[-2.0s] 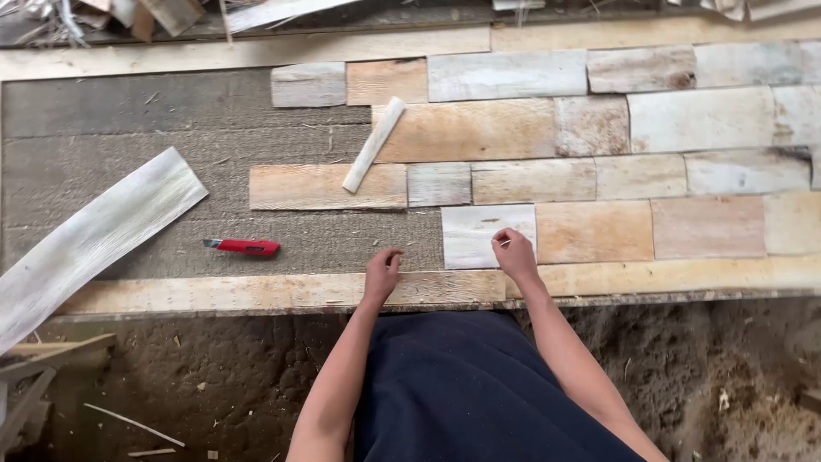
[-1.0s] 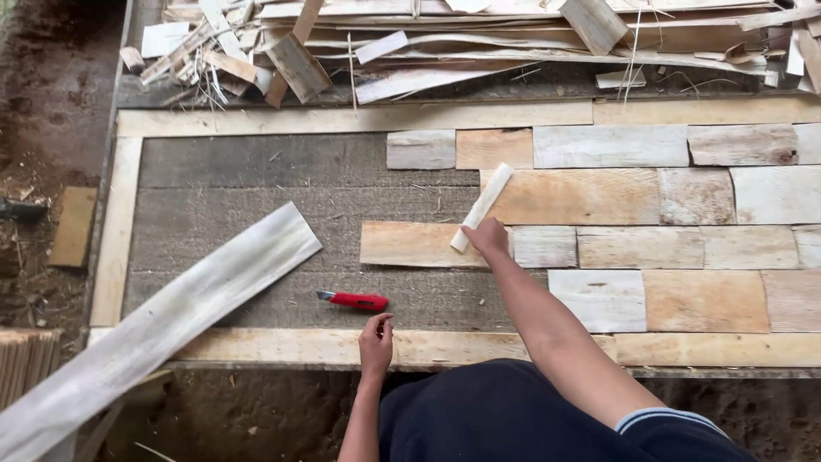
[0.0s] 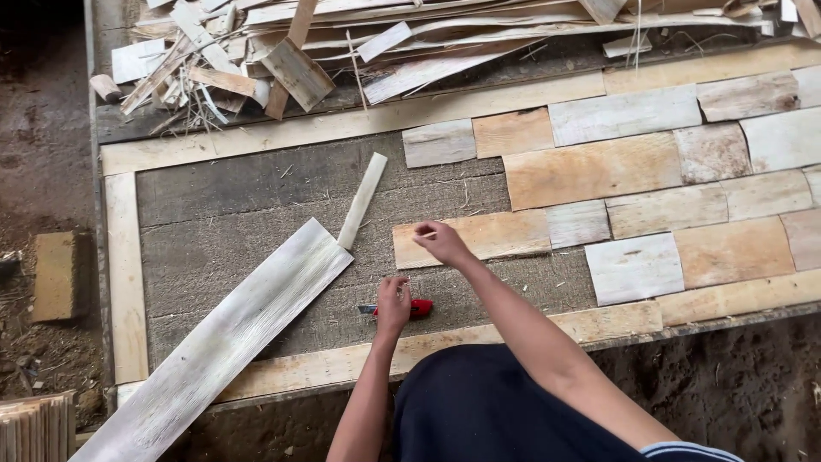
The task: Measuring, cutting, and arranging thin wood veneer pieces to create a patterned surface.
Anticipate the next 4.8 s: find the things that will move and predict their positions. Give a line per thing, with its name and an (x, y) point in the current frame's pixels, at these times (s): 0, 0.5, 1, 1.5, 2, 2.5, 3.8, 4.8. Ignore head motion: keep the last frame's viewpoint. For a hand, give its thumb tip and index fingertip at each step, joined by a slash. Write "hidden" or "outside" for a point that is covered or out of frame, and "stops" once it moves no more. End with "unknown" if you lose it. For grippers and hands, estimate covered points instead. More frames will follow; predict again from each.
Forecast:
left hand: (406, 289)/(408, 280) (418, 275)/(392, 250) (423, 278)/(402, 252) (425, 277)/(400, 256) (423, 279)/(399, 255) (423, 279)/(400, 258) (383, 264)/(376, 253) (340, 237)/(340, 225)
right hand: (412, 239)/(414, 230) (554, 253)/(554, 241) (552, 253)/(553, 234) (550, 253)/(553, 232) (549, 257)/(551, 234) (539, 256)/(545, 238) (456, 303)/(454, 295) (407, 312)/(412, 308)

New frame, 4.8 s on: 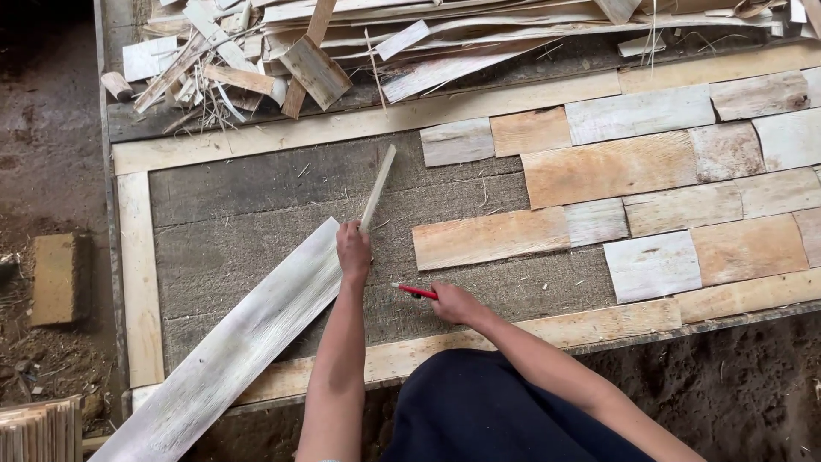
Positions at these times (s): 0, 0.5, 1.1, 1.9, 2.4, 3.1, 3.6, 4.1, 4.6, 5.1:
narrow pale wood strip: (377, 190) (394, 225) (423, 256) (432, 280) (471, 237) (567, 239) (585, 240) (577, 233) (555, 215) (544, 176)
red utility knife: (421, 293) (443, 262) (447, 266) (456, 277) (488, 237) (578, 243) (591, 241) (588, 235) (569, 222) (558, 185)
long white veneer sheet: (218, 353) (218, 353) (208, 378) (208, 367) (292, 352) (393, 360) (355, 372) (335, 329) (314, 283) (318, 243)
left hand: (360, 235)/(360, 223) (405, 276)/(401, 267) (308, 333)/(289, 305) (272, 346)/(272, 311) (358, 364)/(363, 326) (418, 331)/(410, 343) (429, 311)/(416, 324) (418, 276)/(407, 287) (400, 227)/(386, 242) (394, 184)/(380, 199)
right hand: (431, 309)/(435, 305) (439, 285)/(436, 272) (428, 291)/(443, 290) (453, 320)/(444, 299) (474, 266)/(472, 266) (563, 273)/(566, 268) (581, 271)/(586, 270) (579, 264)/(589, 267) (552, 240)/(559, 247) (540, 197)/(548, 202)

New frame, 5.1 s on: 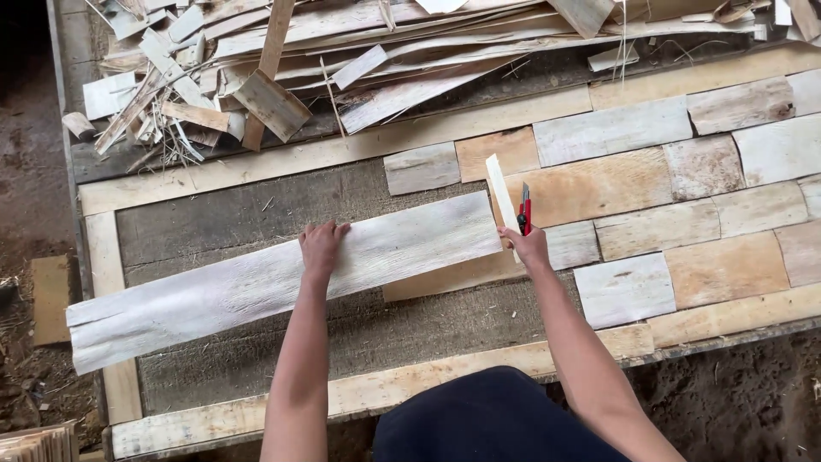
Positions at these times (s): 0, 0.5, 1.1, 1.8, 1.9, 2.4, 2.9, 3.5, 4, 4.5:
narrow pale wood strip: (505, 208) (502, 200) (505, 200) (504, 200) (504, 200) (486, 250) (448, 313) stops
red utility knife: (525, 212) (518, 200) (520, 198) (519, 199) (519, 200) (493, 251) (468, 299) (452, 227) (427, 202) (426, 200)
long white veneer sheet: (287, 275) (290, 250) (299, 243) stops
left hand: (351, 222)/(340, 236) (355, 203)/(343, 217) (357, 201)/(345, 214) (358, 201)/(344, 208) (357, 201)/(341, 200) (383, 239)/(391, 221) (400, 253)/(394, 215) stops
right hand: (501, 230)/(510, 234) (494, 217)/(503, 222) (495, 215)/(503, 220) (494, 215)/(501, 220) (494, 215)/(501, 219) (476, 264)/(482, 259) (474, 322)/(473, 296) (448, 236)/(456, 245) (422, 210)/(434, 218) (421, 207)/(431, 217)

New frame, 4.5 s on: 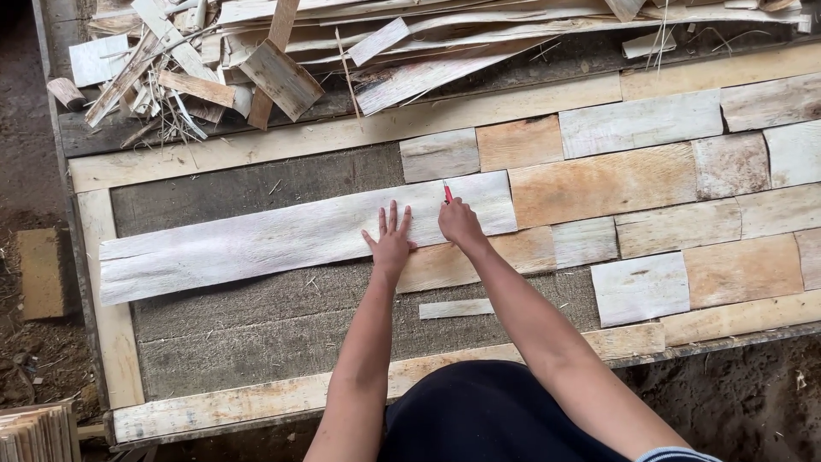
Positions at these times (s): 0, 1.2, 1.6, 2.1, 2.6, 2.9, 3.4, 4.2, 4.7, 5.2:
narrow pale wood strip: (463, 308) (463, 308) (463, 308) (463, 308) (463, 308) (463, 308) (477, 313) (475, 364) (464, 323) (421, 307)
red utility knife: (448, 195) (448, 199) (452, 219) (458, 257) (476, 296) (478, 296) (486, 304) (497, 353) (480, 323) (432, 304)
long white veneer sheet: (310, 235) (307, 235) (309, 235) (307, 237) (307, 235) (308, 234) (292, 246) (286, 414) outside (182, 435)
left hand: (415, 243)/(409, 206) (417, 244)/(409, 206) (418, 244)/(410, 208) (417, 244)/(409, 206) (385, 204)/(377, 185) (380, 203)/(377, 188) (379, 201)/(366, 198) (361, 308)/(347, 309) (307, 354)/(298, 356) (248, 343)/(246, 344)
right hand: (442, 204)/(451, 213) (444, 208)/(451, 219) (448, 229)/(453, 239) (450, 280)/(458, 281) (480, 319)/(478, 296) (480, 319)/(480, 298) (487, 325)/(486, 306) (500, 370)/(495, 360) (468, 341)/(473, 333) (418, 320)/(424, 313)

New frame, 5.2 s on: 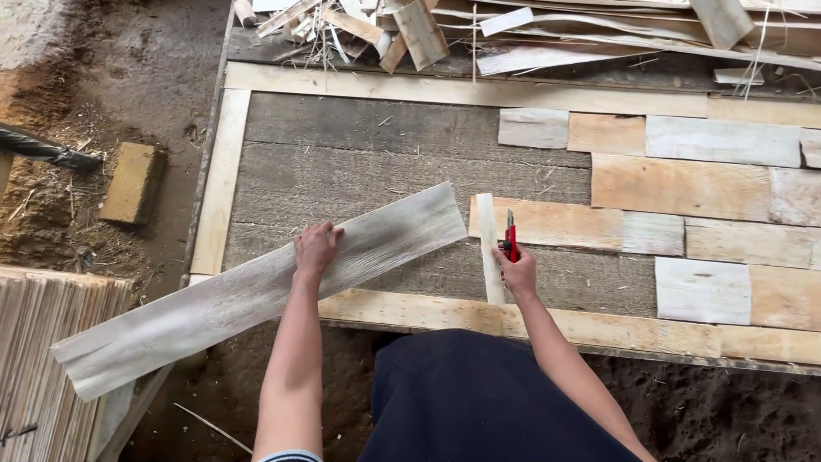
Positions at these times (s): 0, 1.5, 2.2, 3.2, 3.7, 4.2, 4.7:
narrow pale wood strip: (491, 249) (389, 215) stops
red utility knife: (511, 237) (413, 203) (407, 222) stops
long white veneer sheet: (263, 289) (262, 250) stops
left hand: (340, 228)/(334, 232) (380, 220)/(377, 202) (385, 222)/(375, 197) (384, 225)/(375, 194) stops
right hand: (494, 248)/(500, 246) (398, 224)/(407, 221) (394, 244)/(402, 239) (397, 243)/(405, 238) (397, 244)/(406, 237) (396, 244)/(404, 238) (394, 227)/(405, 238)

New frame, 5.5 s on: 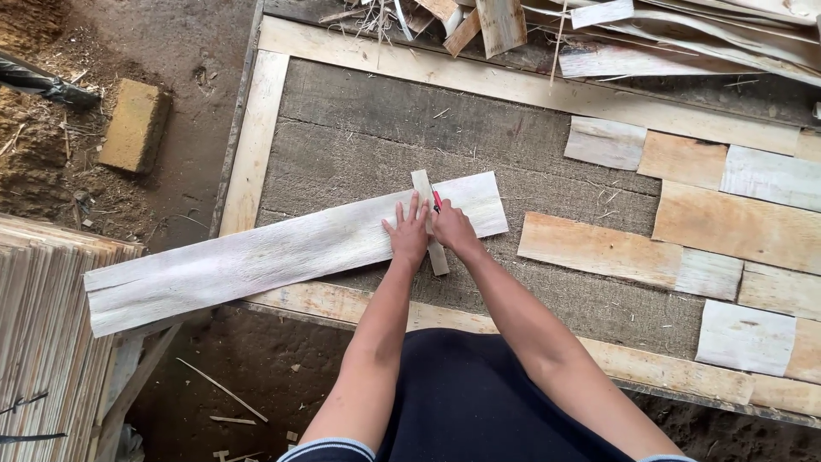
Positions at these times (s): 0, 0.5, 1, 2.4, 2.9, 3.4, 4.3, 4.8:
red utility knife: (437, 200) (437, 201) (443, 237) (437, 195) (435, 197) (444, 234) (450, 226) (437, 196)
right hand: (431, 212)/(441, 214) (428, 214)/(440, 218) (434, 252)/(446, 256) (433, 204)/(440, 215) (425, 208)/(435, 218) (436, 245)/(447, 251) (441, 239)/(451, 249) (428, 205)/(440, 214)

